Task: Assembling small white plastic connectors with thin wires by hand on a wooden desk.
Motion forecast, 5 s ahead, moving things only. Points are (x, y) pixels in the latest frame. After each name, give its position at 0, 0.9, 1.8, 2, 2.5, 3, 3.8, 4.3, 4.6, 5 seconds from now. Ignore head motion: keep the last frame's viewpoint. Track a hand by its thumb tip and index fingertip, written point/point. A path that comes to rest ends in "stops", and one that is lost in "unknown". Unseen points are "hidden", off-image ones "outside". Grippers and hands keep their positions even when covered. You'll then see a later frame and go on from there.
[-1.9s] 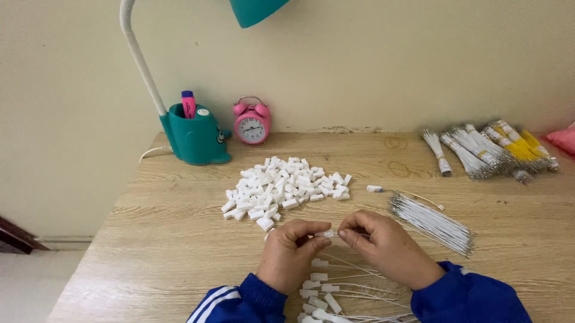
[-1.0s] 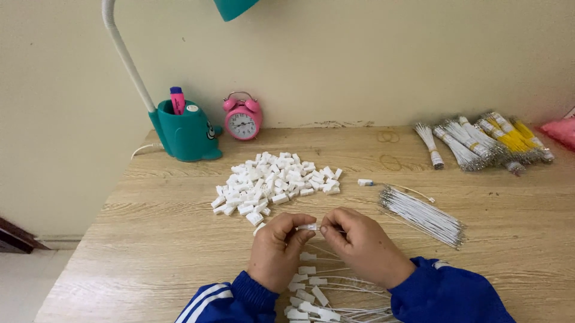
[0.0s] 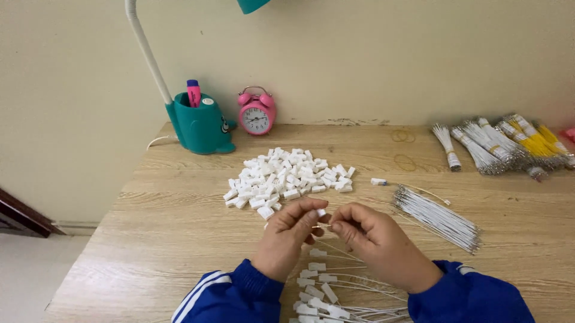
white plastic connector: (321, 213) (316, 213) (318, 213) (318, 213) (322, 219) (327, 222) (307, 237) stops
thin white wire: (325, 226) (348, 217) (348, 218) (349, 219) (350, 226) (350, 226) (352, 257) stops
white plastic connector: (266, 212) (266, 212) (266, 212) (266, 212) (266, 212) (266, 212) (280, 213) (288, 213) (298, 211) (308, 214)
left hand: (316, 213)/(325, 206) (308, 206)/(307, 213) (309, 208)/(309, 214) (309, 208)/(310, 213) (316, 212)/(314, 217) (321, 216)/(319, 224) (281, 227)/(278, 219) (290, 219)/(291, 211) (299, 219)/(300, 205) (307, 221)/(310, 208)
right hand: (334, 226)/(330, 229) (343, 218)/(340, 219) (344, 219)/(343, 225) (345, 218)/(343, 224) (337, 224)/(339, 227) (338, 225)/(339, 227) (332, 251)/(334, 251) (406, 218)/(409, 221) (409, 217)/(417, 227) (378, 205)/(378, 209)

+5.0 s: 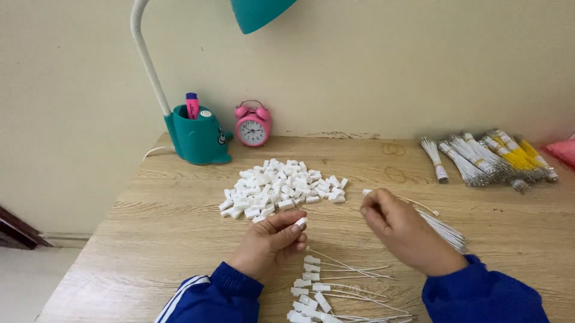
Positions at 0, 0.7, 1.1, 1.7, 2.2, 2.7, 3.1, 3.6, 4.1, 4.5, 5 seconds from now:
white plastic connector: (300, 222) (308, 224) (311, 228) (314, 229) (315, 230) (319, 232) (317, 232) (313, 246) (311, 257) stops
thin white wire: hidden (332, 227) (337, 227) (340, 229) (339, 230) (344, 233) (344, 234) (339, 248) (351, 259) stops
left hand: (300, 228)/(303, 216) (301, 225)/(311, 216) (303, 228)/(310, 222) (305, 229)/(313, 224) (307, 230)/(314, 226) (311, 232)/(315, 228) (309, 231)/(313, 226) (255, 205)/(260, 200) (265, 226)/(264, 213) (275, 224)/(272, 209) (276, 226)/(276, 212)
right hand: (366, 213)/(367, 216) (340, 228)/(341, 233) (342, 227)/(344, 236) (340, 232)/(342, 235) (338, 232)/(340, 234) (333, 233)/(337, 236) (330, 235)/(333, 238) (327, 246)/(328, 249) (356, 228)/(354, 224) (402, 221)/(405, 220) (404, 224)/(407, 228)

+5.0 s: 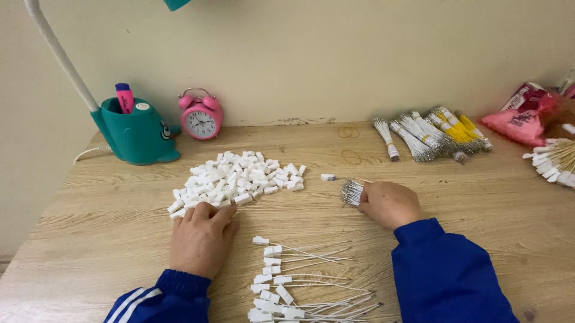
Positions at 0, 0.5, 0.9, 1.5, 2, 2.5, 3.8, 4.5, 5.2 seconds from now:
thin white wire: hidden hidden hidden hidden hidden (288, 243) (302, 230) (301, 232) (303, 228)
left hand: (233, 223)/(234, 208) (234, 220)/(231, 213) (240, 222)/(235, 207) (260, 228)/(256, 207) (240, 216)/(254, 202) (281, 249)/(280, 235) (261, 248)/(262, 231) (264, 251)/(272, 233) (258, 245)/(263, 228)
right hand: (362, 205)/(365, 208) (361, 200)/(363, 207) (360, 201)/(362, 206) (364, 197)/(367, 210) (352, 189)/(347, 186) (293, 241)/(292, 245) (295, 234)/(296, 238) (294, 238)/(296, 243) (299, 234)/(301, 236)

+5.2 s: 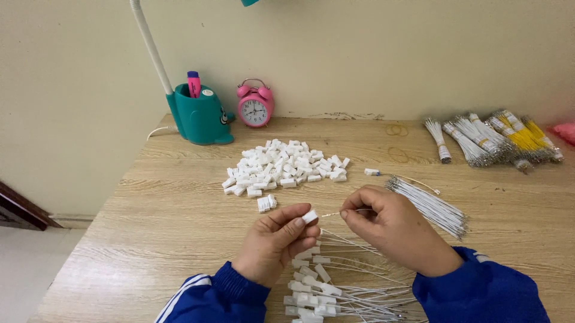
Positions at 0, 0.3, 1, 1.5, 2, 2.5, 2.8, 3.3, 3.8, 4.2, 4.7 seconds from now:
white plastic connector: (309, 216) (311, 220) (314, 222) (314, 224) (316, 226) (323, 231) (315, 236) stops
thin white wire: (349, 211) (350, 213) (348, 218) (343, 224) (340, 225) (348, 229) (338, 241) hidden hidden hidden hidden
white plastic connector: (271, 201) (271, 201) (271, 201) (271, 201) (271, 201) (271, 201) (271, 201) (282, 205) (292, 210) (300, 213) (303, 219)
left hand: (303, 223)/(308, 209) (307, 230)/(307, 214) (305, 225)/(309, 215) (309, 228)/(306, 220) (311, 232)/(306, 226) (257, 204)/(260, 193) (266, 210)/(271, 193) (281, 213)/(281, 211) (280, 205)/(285, 193) (302, 224)/(300, 209) (307, 229)/(305, 216)
right hand: (344, 215)/(345, 219) (344, 216)/(346, 222) (343, 223)/(345, 227) (336, 228)/(337, 230) (331, 227)/(333, 231) (336, 231)/(340, 232) (343, 239)/(347, 240) (415, 207)/(413, 208) (403, 204)/(411, 207) (406, 197)/(413, 203) (366, 205)/(364, 205)

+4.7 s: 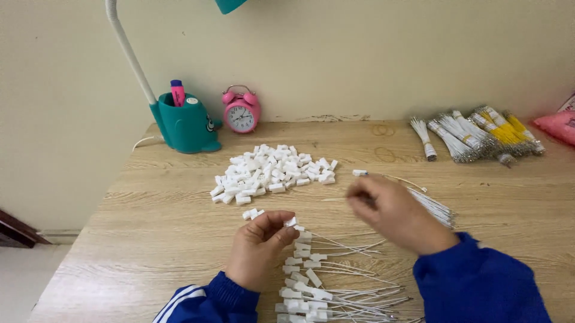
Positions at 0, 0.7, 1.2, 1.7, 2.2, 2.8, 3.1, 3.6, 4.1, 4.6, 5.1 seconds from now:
white plastic connector: (290, 222) (292, 222) (293, 223) (294, 225) (297, 226) (295, 227) (296, 228) (296, 228) (298, 230) (316, 246) (326, 274)
thin white wire: (341, 199) (333, 218) (334, 220) (332, 221) (331, 224) (331, 224) (331, 224) (331, 226) (331, 229) (338, 240) (361, 270)
left hand: (295, 231)/(292, 218) (299, 231)/(295, 219) (297, 231)/(297, 219) (299, 233)/(299, 220) (300, 235)/(300, 222) (299, 235)/(298, 223) (300, 236)/(298, 224) (303, 236)/(299, 224) (304, 236)/(300, 226) (264, 213)/(262, 192) (264, 224)/(263, 211)
right hand: (351, 204)/(349, 205) (323, 223)/(324, 224) (323, 224)/(325, 226) (327, 222)/(328, 228) (324, 226)/(323, 232) (325, 226)/(326, 233) (327, 228)/(326, 231) (321, 229)/(323, 235) (315, 233)/(317, 234) (328, 243)/(336, 243) (397, 201)/(396, 206)

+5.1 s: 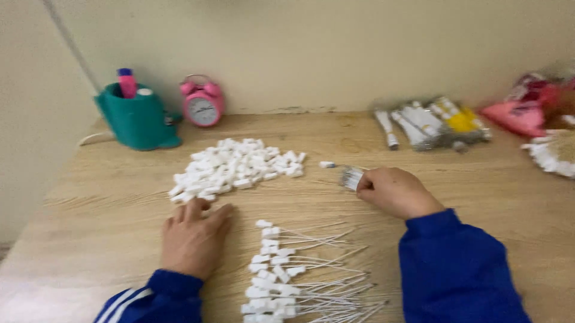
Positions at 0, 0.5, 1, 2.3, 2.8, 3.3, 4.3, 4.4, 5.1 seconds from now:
white plastic connector: hidden hidden hidden (269, 223) (268, 223) (270, 225) (276, 228) (279, 229) (281, 245)
thin white wire: hidden hidden (345, 169) (297, 221) (298, 220) (297, 225) (300, 223) (306, 225) (320, 247)
left hand: (231, 224)/(230, 210) (228, 218)/(228, 208) (250, 225)/(255, 215) (260, 227)/(267, 214) (258, 226)/(268, 216) (261, 228)/(268, 218) (264, 230)/(269, 223) (252, 221)/(257, 208) (218, 218)/(222, 210)
right hand: (364, 193)/(363, 198) (367, 193)/(374, 200) (354, 184)/(356, 189) (295, 225)/(294, 228) (297, 225)/(297, 227) (292, 227)/(295, 233) (287, 231)/(286, 232) (289, 233)/(292, 231) (369, 189)/(369, 193)

